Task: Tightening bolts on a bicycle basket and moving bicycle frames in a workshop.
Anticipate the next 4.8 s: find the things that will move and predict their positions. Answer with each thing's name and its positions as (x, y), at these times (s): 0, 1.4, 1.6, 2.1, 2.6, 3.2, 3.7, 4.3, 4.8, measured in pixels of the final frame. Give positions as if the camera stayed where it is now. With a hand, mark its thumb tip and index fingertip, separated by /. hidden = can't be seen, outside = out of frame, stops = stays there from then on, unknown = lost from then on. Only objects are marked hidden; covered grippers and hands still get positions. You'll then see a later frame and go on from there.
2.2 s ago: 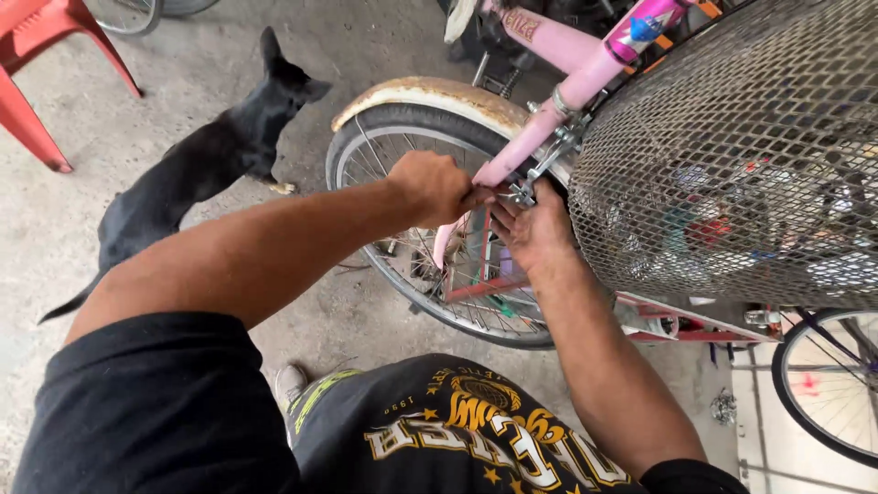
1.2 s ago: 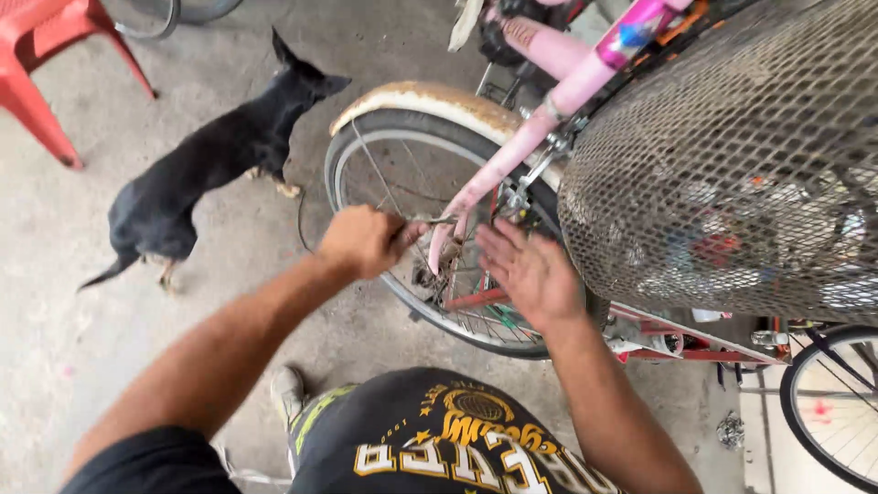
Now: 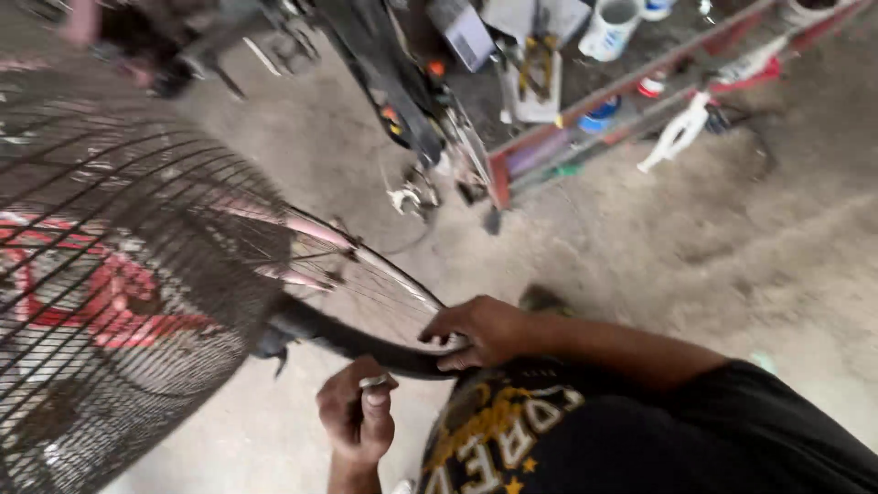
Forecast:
pink bicycle with wire basket: (261, 233) (330, 240) stops
left hand: (377, 392)/(390, 386) (490, 109)/(489, 105) (487, 99)/(487, 105) (484, 97)/(484, 103) (485, 97)/(485, 107) (513, 75)/(496, 83) (504, 61)/(485, 70) (510, 74)/(492, 87) (505, 78)/(489, 85)
right hand: (443, 366)/(424, 339) (600, 69)/(612, 69) (599, 60)/(611, 65) stops

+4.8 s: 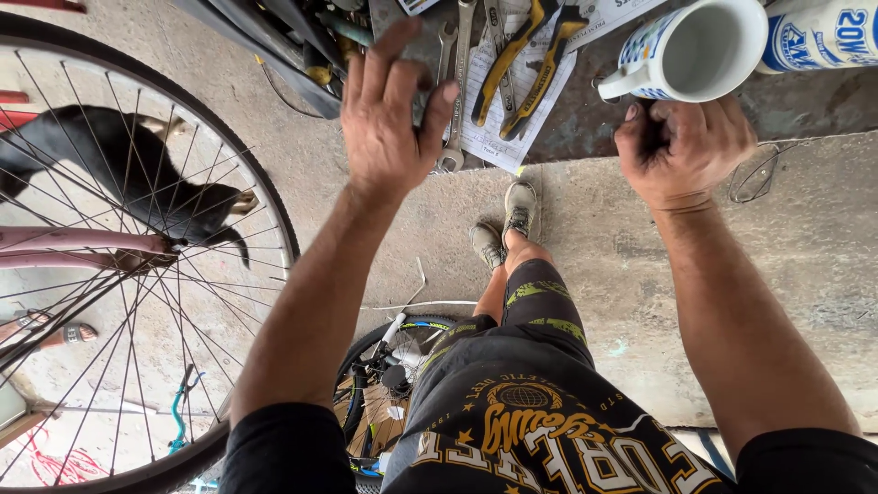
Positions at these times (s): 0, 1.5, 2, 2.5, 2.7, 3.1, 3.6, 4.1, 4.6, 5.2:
left hand: (454, 83)/(429, 69) (456, 58)/(424, 44) (440, 86)/(429, 82) (447, 89)/(434, 86) (449, 90)/(436, 89) (447, 90)/(436, 87) (453, 91)/(437, 87) (457, 43)/(435, 20) (457, 82)/(440, 70) (459, 80)/(443, 76)

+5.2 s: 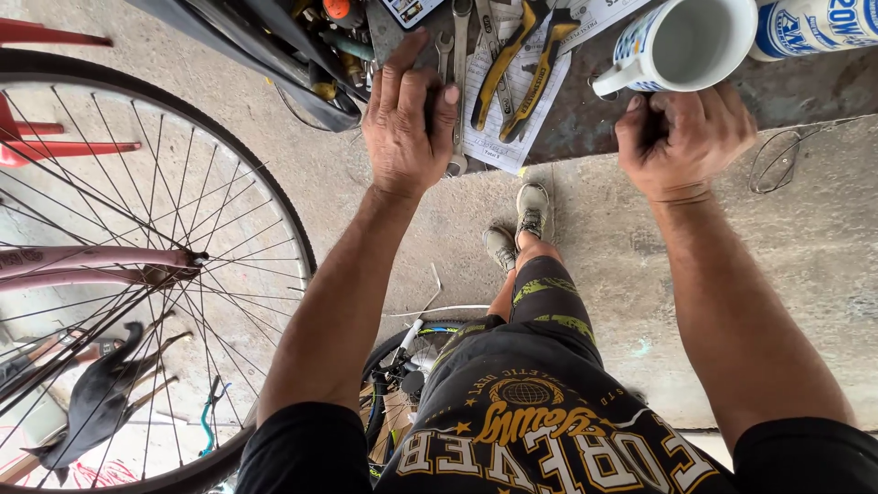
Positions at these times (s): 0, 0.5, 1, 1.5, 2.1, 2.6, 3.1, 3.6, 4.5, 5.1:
left hand: (451, 87)/(437, 84) (452, 86)/(437, 81) (451, 84)/(429, 39) (452, 87)/(437, 74) (455, 84)/(439, 85) (456, 86)/(441, 89) (457, 87)/(442, 86) (461, 89)/(442, 87) (459, 89)/(441, 85) (437, 70)/(419, 43)

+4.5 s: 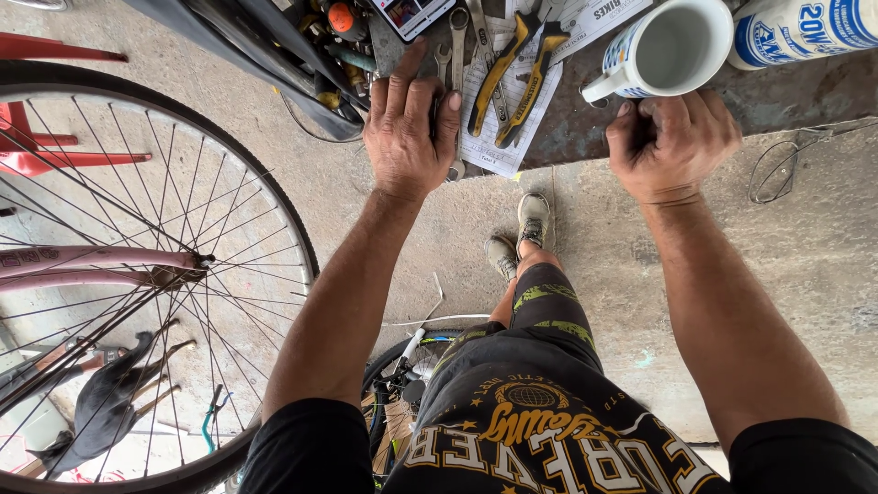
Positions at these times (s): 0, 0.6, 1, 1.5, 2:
left hand: (454, 95)/(438, 92) (434, 77)/(417, 52) (445, 85)/(424, 68) (452, 86)/(433, 82) (450, 86)/(431, 75)

